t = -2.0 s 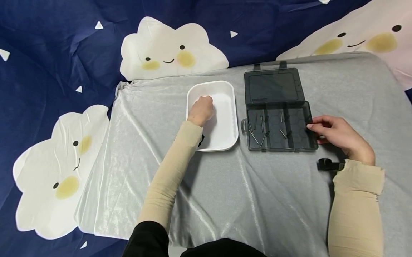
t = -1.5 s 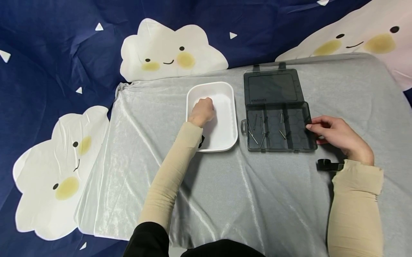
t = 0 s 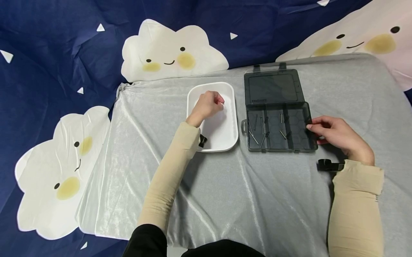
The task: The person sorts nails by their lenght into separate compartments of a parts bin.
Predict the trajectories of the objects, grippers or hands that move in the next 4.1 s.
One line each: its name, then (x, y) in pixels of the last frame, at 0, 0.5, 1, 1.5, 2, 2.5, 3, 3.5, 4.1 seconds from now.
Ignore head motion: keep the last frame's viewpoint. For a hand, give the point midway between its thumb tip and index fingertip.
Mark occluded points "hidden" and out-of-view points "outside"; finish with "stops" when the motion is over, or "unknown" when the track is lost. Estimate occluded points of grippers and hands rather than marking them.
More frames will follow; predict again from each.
short silver nail: (222, 104) (229, 100) (239, 100) (252, 105) (264, 111) (269, 115) (271, 120) stops
left hand: (225, 105) (232, 101) (244, 100) (258, 102) (269, 107) (274, 113) (276, 117) stops

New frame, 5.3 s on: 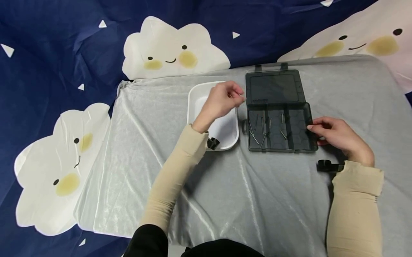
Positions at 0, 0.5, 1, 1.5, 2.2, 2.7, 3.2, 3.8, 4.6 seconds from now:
short silver nail: (208, 116) (208, 116) hidden hidden hidden hidden hidden (221, 109) (230, 96)
left hand: (248, 97) (218, 103) (215, 111) (213, 112) (211, 114) (214, 119) (215, 117) (224, 112) (234, 99)

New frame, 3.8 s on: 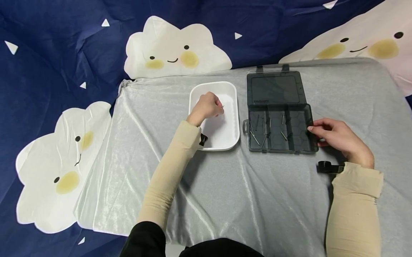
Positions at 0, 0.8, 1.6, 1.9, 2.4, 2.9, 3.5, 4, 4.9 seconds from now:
short silver nail: (222, 109) (232, 97) (245, 102) (252, 102) (265, 108) (272, 114) (277, 123) (278, 128) (280, 135)
left hand: (225, 112) (235, 100) (250, 102) (257, 105) (270, 111) (278, 117) (280, 126) (280, 131) (280, 137)

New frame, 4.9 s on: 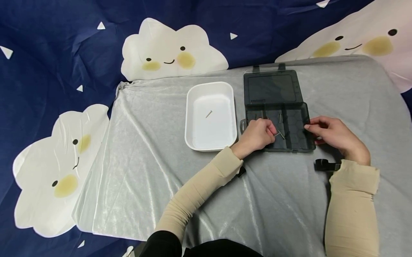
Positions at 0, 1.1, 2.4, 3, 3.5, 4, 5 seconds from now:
short silver nail: (209, 114) hidden hidden hidden hidden (214, 113) (223, 105)
left hand: (277, 136) (246, 107) (210, 110) (211, 111) (212, 112) (217, 114) (227, 107)

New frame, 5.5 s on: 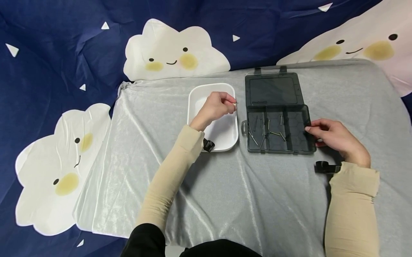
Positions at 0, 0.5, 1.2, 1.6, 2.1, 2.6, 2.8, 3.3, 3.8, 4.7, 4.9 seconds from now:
short silver nail: (236, 104) (257, 111) (281, 129) (281, 136) (281, 141) (276, 145) stops
left hand: (239, 107) (261, 114) (283, 131) (284, 136) (284, 140) (277, 121) (265, 105) (256, 93) (257, 93) (257, 80) (257, 76)
right hand: (311, 127) (311, 127) (311, 126) (311, 126) (311, 126) (311, 126) (311, 127) (316, 109) (309, 99) stops

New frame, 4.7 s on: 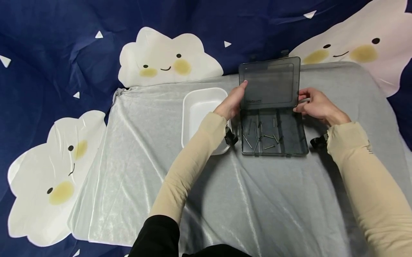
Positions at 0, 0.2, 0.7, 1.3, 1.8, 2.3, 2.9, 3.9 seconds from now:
dark gray plastic parts bin with hinged lid: (271, 109) (272, 108) (275, 110) (277, 129) (276, 132) stops
left hand: (249, 84) (249, 80) (253, 72) (261, 121) (262, 139) (265, 151) (265, 152) (266, 144)
right hand: (300, 100) (301, 100) (304, 87) (306, 120) (296, 148) (294, 155) (292, 156) (290, 151)

